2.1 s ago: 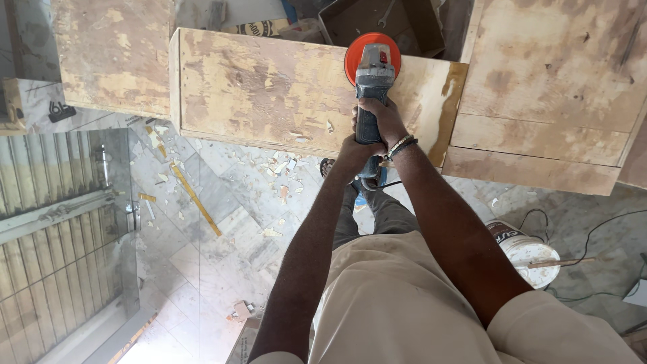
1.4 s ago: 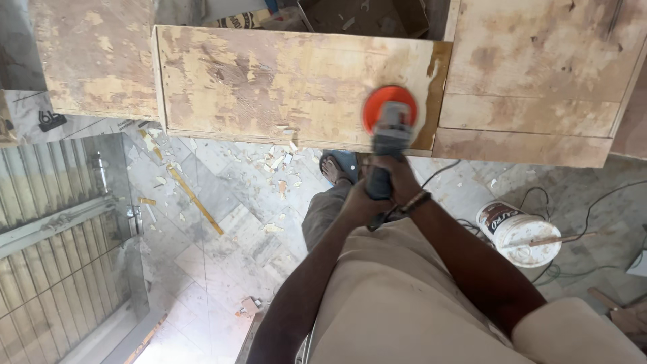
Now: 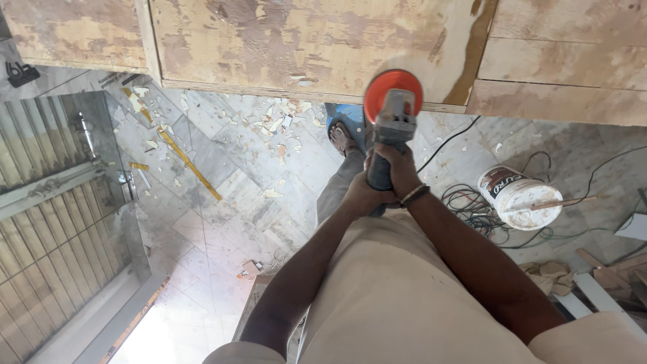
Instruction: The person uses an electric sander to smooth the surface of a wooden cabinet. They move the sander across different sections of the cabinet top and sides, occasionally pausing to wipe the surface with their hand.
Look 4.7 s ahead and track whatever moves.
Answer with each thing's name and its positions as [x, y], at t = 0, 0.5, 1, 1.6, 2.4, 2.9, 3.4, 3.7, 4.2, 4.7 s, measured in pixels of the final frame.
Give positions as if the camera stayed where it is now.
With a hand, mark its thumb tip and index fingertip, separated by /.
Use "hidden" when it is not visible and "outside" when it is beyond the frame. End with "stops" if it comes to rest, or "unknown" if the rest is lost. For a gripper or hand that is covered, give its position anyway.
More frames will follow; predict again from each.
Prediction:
grey electric sander with orange disc: [393, 130] [355, 131] [404, 139] [420, 137] [381, 144] [439, 135] [385, 125] [372, 132] [450, 121] [369, 106]
left hand: [395, 197]/[390, 182] [374, 195]/[369, 181] [406, 204]/[402, 191] [408, 203]/[403, 190] [391, 208]/[388, 196] [426, 202]/[421, 187] [401, 190]/[396, 181] [396, 191]/[392, 180] [437, 188]/[431, 178] [398, 165]/[394, 157]
right hand: [380, 147]/[375, 147] [344, 151]/[343, 147] [388, 153]/[385, 155] [402, 150]/[400, 148] [365, 161]/[365, 156] [423, 146]/[418, 148] [371, 142]/[371, 141] [361, 150]/[363, 145] [435, 133]/[429, 132] [364, 126]/[358, 123]

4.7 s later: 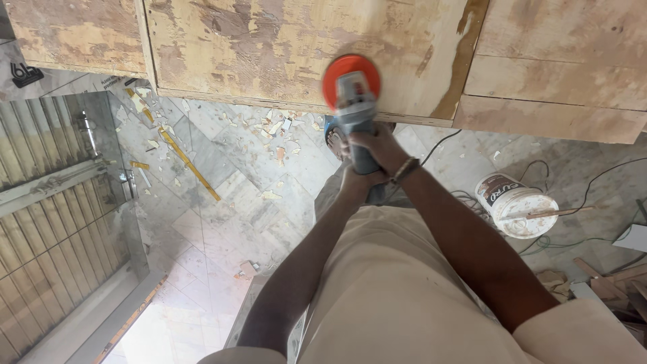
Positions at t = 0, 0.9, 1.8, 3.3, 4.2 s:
grey electric sander with orange disc: [357, 117] [445, 102] [410, 88] [452, 117] [356, 89]
left hand: [385, 175]/[383, 167] [431, 173]/[425, 166] [422, 157]/[419, 152] [443, 185]/[436, 179] [394, 145]/[394, 139]
right hand: [351, 137]/[346, 134] [434, 113]/[423, 114] [403, 102]/[398, 106] [444, 127]/[434, 128] [353, 102]/[353, 102]

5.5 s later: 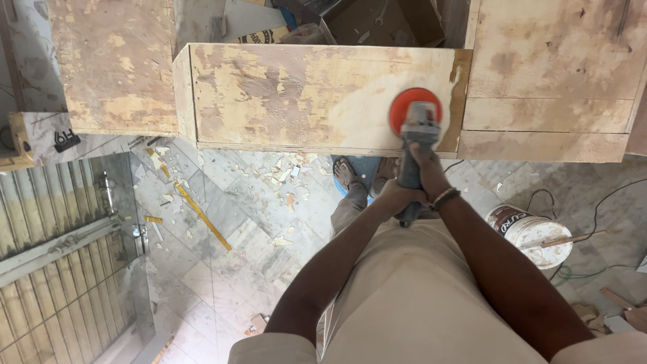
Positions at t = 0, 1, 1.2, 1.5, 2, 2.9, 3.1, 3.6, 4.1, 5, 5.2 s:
grey electric sander with orange disc: [419, 138] [424, 147] [409, 141] [452, 113] [411, 70] [321, 109] [364, 102] [437, 94] [317, 108] [354, 72] [335, 60]
left hand: [425, 199]/[422, 195] [422, 210]/[422, 200] [420, 203]/[419, 195] [439, 177]/[433, 171] [411, 139]/[406, 139] [350, 166]/[348, 160] [382, 163]/[380, 160] [436, 158]/[429, 146] [344, 164]/[345, 162] [355, 139]/[352, 137] [342, 129]/[340, 130]
right hand: [414, 144]/[404, 151] [419, 156]/[411, 157] [408, 152]/[404, 152] [442, 121]/[433, 127] [401, 79]/[397, 84] [313, 123]/[316, 125] [355, 115]/[355, 118] [428, 102]/[420, 107] [310, 121]/[311, 123] [341, 77]/[341, 83] [322, 67]/[324, 76]

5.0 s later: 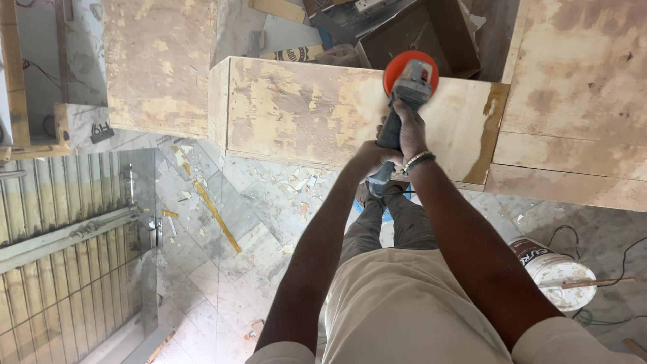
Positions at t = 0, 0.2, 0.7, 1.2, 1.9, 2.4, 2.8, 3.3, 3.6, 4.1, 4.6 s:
grey electric sander with orange disc: [408, 97] [392, 84] [360, 76] [313, 99] [425, 131] [344, 83] [315, 84] [328, 142] [388, 146] [419, 139] [322, 121]
left hand: [401, 163]/[397, 160] [389, 152]/[386, 152] [367, 144]/[365, 143] [334, 157]/[335, 155] [415, 197]/[406, 191] [358, 148]/[357, 146] [338, 145]/[338, 145] [357, 196]/[356, 193] [399, 210]/[397, 204] [422, 205]/[417, 198] [350, 175]/[352, 175]
right hand: [397, 102]/[393, 106] [379, 91]/[377, 98] [347, 84]/[348, 95] [303, 109]/[306, 114] [415, 138]/[410, 141] [334, 93]/[335, 100] [305, 97]/[308, 103] [319, 155]/[322, 156] [375, 159]/[375, 161] [407, 150]/[405, 150] [314, 133]/[320, 136]

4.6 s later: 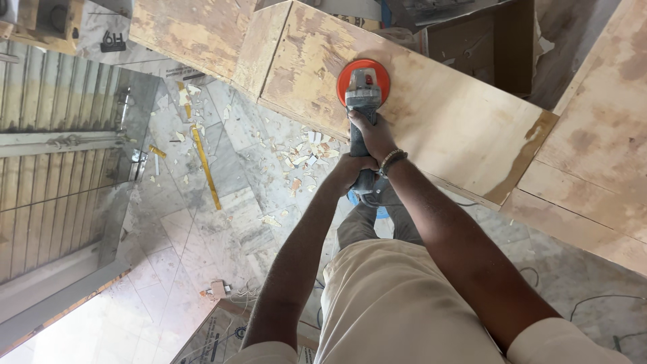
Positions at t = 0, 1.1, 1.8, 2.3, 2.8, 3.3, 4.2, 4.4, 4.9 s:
grey electric sander with orange disc: [363, 103] [448, 162] [377, 118] [430, 120] [459, 99] [405, 54] [358, 78] [373, 99] [429, 157]
left hand: [376, 165]/[377, 166] [447, 227]/[439, 218] [404, 175]/[404, 174] [440, 182]/[436, 180] [437, 163]/[428, 162] [401, 123]/[397, 124] [377, 145]/[375, 144] [393, 163]/[392, 162] [428, 222]/[422, 215]
right hand: [352, 114]/[354, 118] [437, 173]/[431, 171] [370, 131]/[370, 134] [423, 129]/[416, 133] [448, 101]/[436, 107] [395, 57]/[389, 67] [351, 92]/[349, 96] [366, 111]/[365, 115] [419, 168]/[413, 169]

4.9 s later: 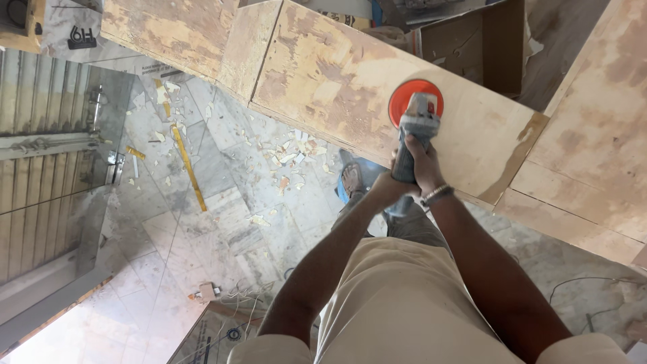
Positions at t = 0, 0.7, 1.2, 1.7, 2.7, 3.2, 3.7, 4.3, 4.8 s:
grey electric sander with orange disc: [418, 127] [420, 200] [408, 207] [407, 211] [403, 207] [400, 203] [398, 197] [348, 193] [372, 182]
left hand: [417, 193]/[412, 187] [434, 259]/[429, 250] [431, 264]/[427, 254] [429, 268]/[425, 257] [419, 265]/[415, 254] [420, 263]/[414, 251] [420, 258]/[414, 246] [389, 240]/[384, 231] [402, 236]/[395, 224]
right hand: [409, 137]/[402, 140] [412, 213]/[409, 210] [403, 222]/[401, 216] [400, 226]/[400, 220] [393, 222]/[393, 216] [390, 217]/[387, 214] [388, 212]/[385, 211] [340, 211]/[342, 205] [365, 197]/[364, 194]

